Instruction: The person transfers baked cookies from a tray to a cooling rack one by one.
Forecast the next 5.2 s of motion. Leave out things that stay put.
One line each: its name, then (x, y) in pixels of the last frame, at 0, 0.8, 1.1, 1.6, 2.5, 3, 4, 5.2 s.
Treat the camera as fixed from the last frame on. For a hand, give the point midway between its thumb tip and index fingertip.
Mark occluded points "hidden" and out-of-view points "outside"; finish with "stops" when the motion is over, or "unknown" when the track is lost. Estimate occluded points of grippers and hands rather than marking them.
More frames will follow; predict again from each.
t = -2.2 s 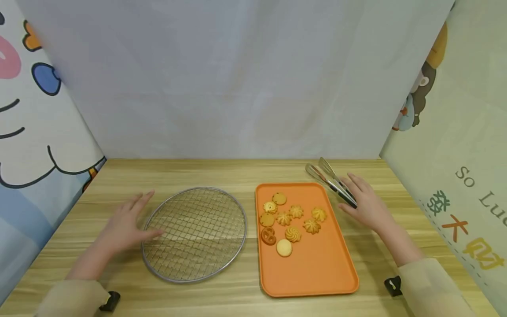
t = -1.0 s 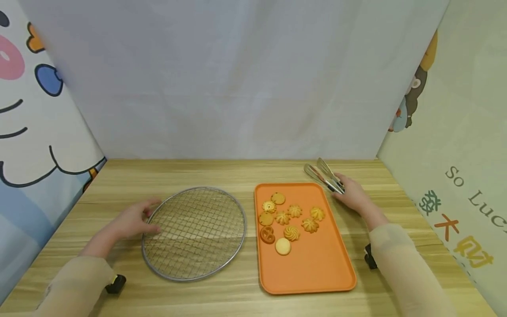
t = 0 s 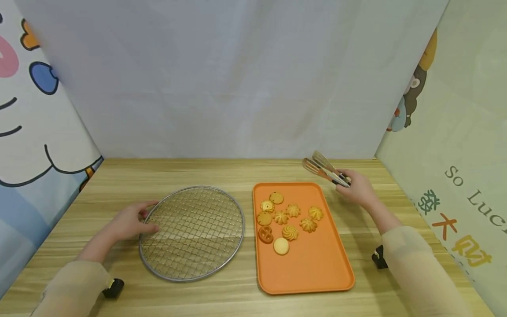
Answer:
metal tongs: (329, 172) (332, 168) (334, 170) (329, 184) (315, 220) (313, 238) stops
right hand: (329, 176) (331, 174) (334, 176) (329, 189) (316, 219) (314, 233) stops

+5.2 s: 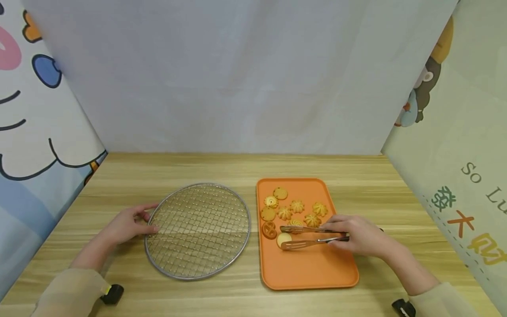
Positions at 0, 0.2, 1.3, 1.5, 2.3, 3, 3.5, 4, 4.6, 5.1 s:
metal tongs: (315, 237) (315, 236) (295, 201) (286, 196) (250, 181) (231, 185) (228, 191) (230, 190) (253, 196) (292, 198)
smooth pale round cookie: (284, 240) (284, 239) (264, 206) (255, 201) (222, 186) (210, 189) (207, 195) stops
right hand: (316, 232) (316, 232) (299, 200) (290, 195) (257, 181) (239, 184) (235, 189) (239, 189) (261, 195) (295, 199)

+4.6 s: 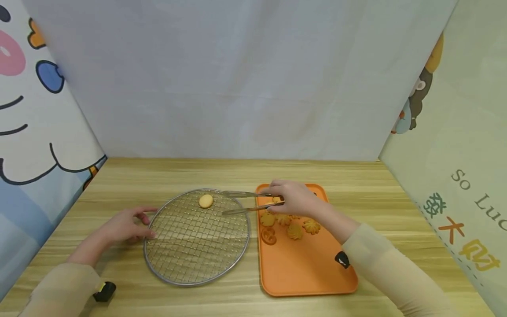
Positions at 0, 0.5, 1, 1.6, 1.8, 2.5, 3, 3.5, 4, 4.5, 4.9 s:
metal tongs: (253, 201) (290, 203) (319, 210) (318, 221) (317, 226) (320, 229) (320, 229) (319, 228) (316, 220) (302, 200) (283, 191)
golden swirl cookie: (295, 232) (295, 232) (295, 232) (295, 232) (295, 232) (295, 232) (295, 230) (294, 231) (289, 221) (275, 203) (258, 194)
right hand: (260, 200) (294, 204) (320, 210) (319, 220) (318, 224) (321, 226) (321, 226) (320, 226) (318, 217) (305, 200) (288, 192)

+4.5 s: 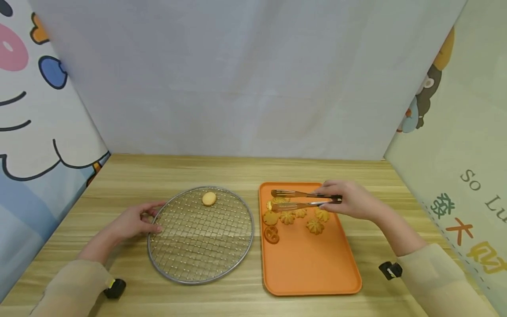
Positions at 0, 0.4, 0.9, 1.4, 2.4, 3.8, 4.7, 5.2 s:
metal tongs: (307, 200) (288, 190) (264, 188) (250, 192) (245, 199) (265, 189) (296, 187) (308, 198)
golden swirl cookie: (279, 203) (262, 193) (241, 190) (229, 193) (226, 204) stops
right hand: (310, 200) (293, 191) (271, 188) (258, 191) (253, 197) (274, 190) (302, 189) (314, 200)

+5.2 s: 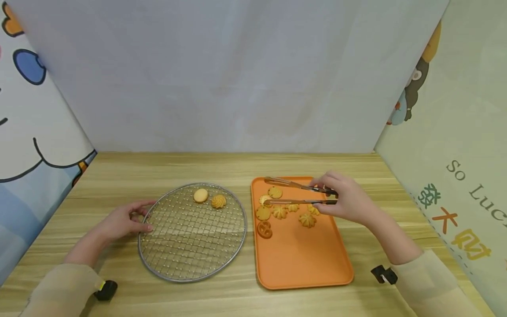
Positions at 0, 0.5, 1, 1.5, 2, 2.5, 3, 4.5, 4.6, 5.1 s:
metal tongs: (300, 193) (299, 213) (294, 223) (292, 224) (290, 226) (291, 226) (291, 221) (255, 204) stops
brown pretzel-shaped cookie: (265, 230) (265, 230) (265, 230) (265, 230) (264, 229) (264, 230) (263, 224) (231, 208) stops
right hand: (306, 195) (303, 212) (298, 219) (296, 220) (295, 221) (295, 222) (295, 218) (263, 202) stops

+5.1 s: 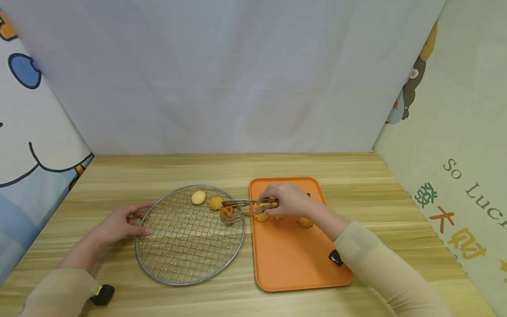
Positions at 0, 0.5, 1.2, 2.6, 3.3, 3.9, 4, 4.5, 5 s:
metal tongs: (250, 208) (250, 208) (258, 202) (314, 200) (333, 217) (335, 221) stops
right hand: (258, 204) (258, 205) (265, 200) (317, 200) (333, 215) stops

